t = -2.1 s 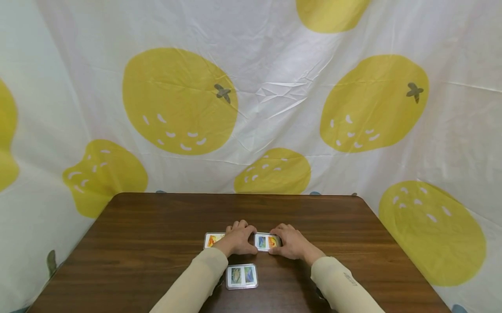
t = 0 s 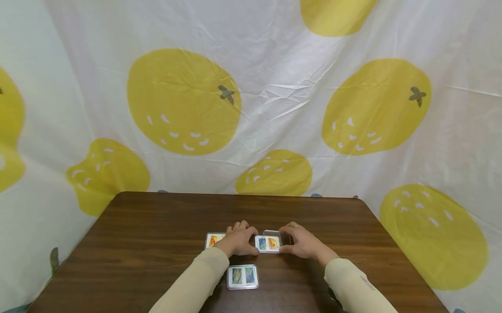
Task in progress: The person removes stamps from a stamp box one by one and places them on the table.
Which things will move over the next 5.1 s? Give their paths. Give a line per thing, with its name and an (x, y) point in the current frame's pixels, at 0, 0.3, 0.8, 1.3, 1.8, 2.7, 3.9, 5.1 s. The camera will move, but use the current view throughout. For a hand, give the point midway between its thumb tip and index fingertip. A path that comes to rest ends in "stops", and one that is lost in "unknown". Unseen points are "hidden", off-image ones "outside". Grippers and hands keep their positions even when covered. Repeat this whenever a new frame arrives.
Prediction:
clear plastic stamp box lid: (277, 240) (288, 239) (308, 239) (316, 244) (316, 245) hidden (319, 245) (319, 245)
right hand: (280, 235) (291, 233) (309, 234) (317, 239) (319, 237) (296, 227) (278, 225) (277, 233)

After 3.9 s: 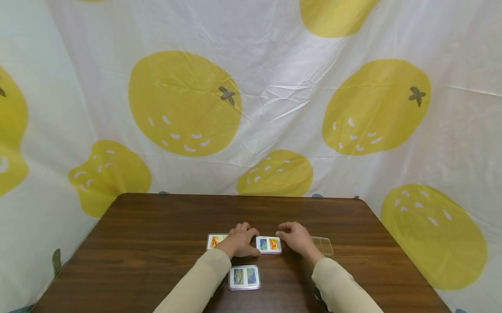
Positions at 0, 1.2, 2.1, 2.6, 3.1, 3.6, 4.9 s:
orange and yellow stamp: (274, 244) (275, 244) (275, 242) (274, 240) (275, 238) (279, 237) (297, 244)
right hand: (279, 225) (278, 234) (278, 234) (278, 231) (279, 230) (282, 228) (298, 234)

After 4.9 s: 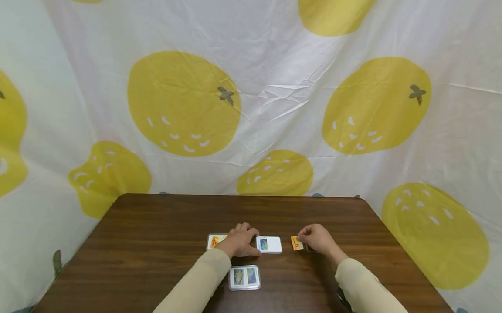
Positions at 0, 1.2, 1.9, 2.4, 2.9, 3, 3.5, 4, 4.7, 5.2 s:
right hand: (299, 234) (298, 232) (290, 228) (282, 227) (275, 229) (274, 229) (271, 231) stops

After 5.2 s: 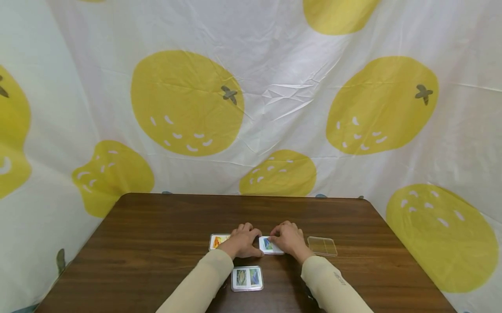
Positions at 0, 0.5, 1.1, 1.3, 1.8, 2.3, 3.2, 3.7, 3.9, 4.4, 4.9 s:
blue and green stamp: (268, 244) (268, 244) (267, 243) (267, 242) (272, 238) (281, 235) (291, 242) (291, 244) stops
right hand: (272, 233) (271, 233) (272, 233) (272, 233) (277, 230) (286, 227) (296, 233) (295, 234) (294, 234) (293, 234) (293, 230)

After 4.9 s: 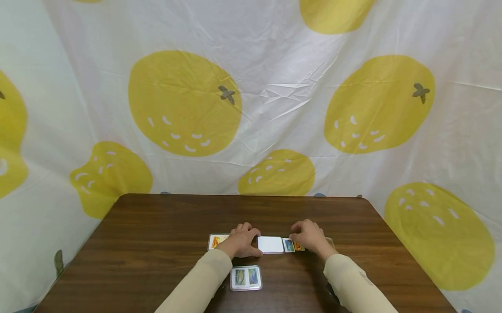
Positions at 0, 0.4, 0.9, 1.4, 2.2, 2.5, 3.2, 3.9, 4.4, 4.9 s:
clear plastic stamp box lid: (329, 243) (329, 243) (329, 243) (329, 243) (329, 243) (320, 245) (322, 246) (324, 244) (314, 243) (304, 241)
right hand: (292, 229) (295, 225) (301, 224) (311, 228) (327, 236) (326, 238) (325, 242) (326, 238) (317, 234) (306, 231)

